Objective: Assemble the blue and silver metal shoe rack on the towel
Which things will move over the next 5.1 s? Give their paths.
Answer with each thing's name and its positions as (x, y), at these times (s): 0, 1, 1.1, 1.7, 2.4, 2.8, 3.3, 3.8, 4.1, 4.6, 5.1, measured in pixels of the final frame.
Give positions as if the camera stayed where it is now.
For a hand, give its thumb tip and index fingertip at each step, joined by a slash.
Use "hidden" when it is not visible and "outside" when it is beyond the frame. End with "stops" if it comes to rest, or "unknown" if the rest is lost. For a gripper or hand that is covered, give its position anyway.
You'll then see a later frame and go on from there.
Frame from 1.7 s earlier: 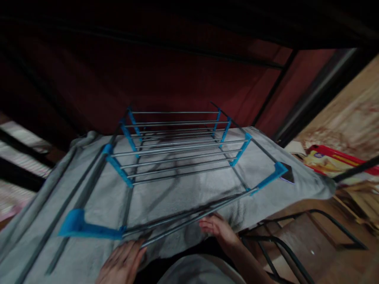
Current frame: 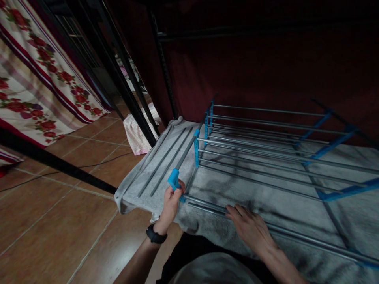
left hand: (180, 187)/(183, 192) (181, 184)/(185, 191) (180, 184)/(185, 192) (181, 186)/(185, 191) (184, 196)/(182, 188) (186, 204)/(188, 200) stops
right hand: (231, 217)/(226, 209) (229, 215)/(225, 208) (229, 215)/(225, 208) (229, 215)/(225, 208) (227, 232)/(213, 222) (224, 216)/(219, 212) (223, 217)/(216, 214) stops

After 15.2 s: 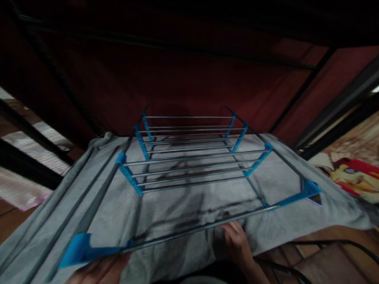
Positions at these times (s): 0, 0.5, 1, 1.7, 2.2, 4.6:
blue and silver metal shoe rack: (192, 170) (192, 170) (202, 162) (206, 164) (205, 163) (199, 172)
right hand: (229, 232)/(220, 230) (246, 195)/(248, 185) (250, 179)/(247, 171) (249, 178)/(246, 172) (250, 178)/(246, 173) (248, 182)/(249, 181)

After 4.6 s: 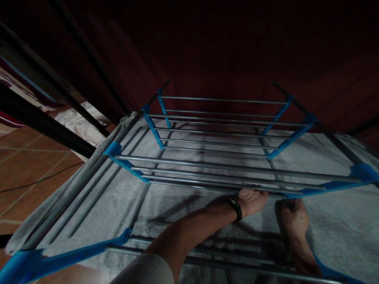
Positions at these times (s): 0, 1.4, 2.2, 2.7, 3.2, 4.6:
blue and silver metal shoe rack: (216, 172) (216, 166) (218, 165) (217, 165) (214, 165) (221, 157)
left hand: (263, 200)/(266, 197) (263, 196)/(261, 195) (265, 194)/(265, 194) (267, 192)/(265, 194) (261, 198)/(258, 196) (247, 198)/(248, 197)
right hand: (285, 205)/(287, 203) (286, 201)/(285, 194) (287, 200)/(284, 193) (287, 200)/(286, 192) (285, 203)/(286, 202) (283, 204)/(286, 199)

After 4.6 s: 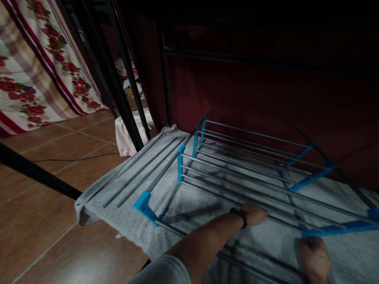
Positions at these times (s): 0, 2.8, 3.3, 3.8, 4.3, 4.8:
left hand: (265, 222)/(265, 222) (208, 252)/(217, 244) (204, 276)/(215, 271) (166, 251)/(176, 248) (159, 229)/(161, 216) (160, 225)/(163, 218)
right hand: (302, 241)/(305, 238) outside/(292, 275) outside/(254, 273) (239, 275)/(231, 261) (230, 274)/(223, 261) (222, 266)/(217, 257)

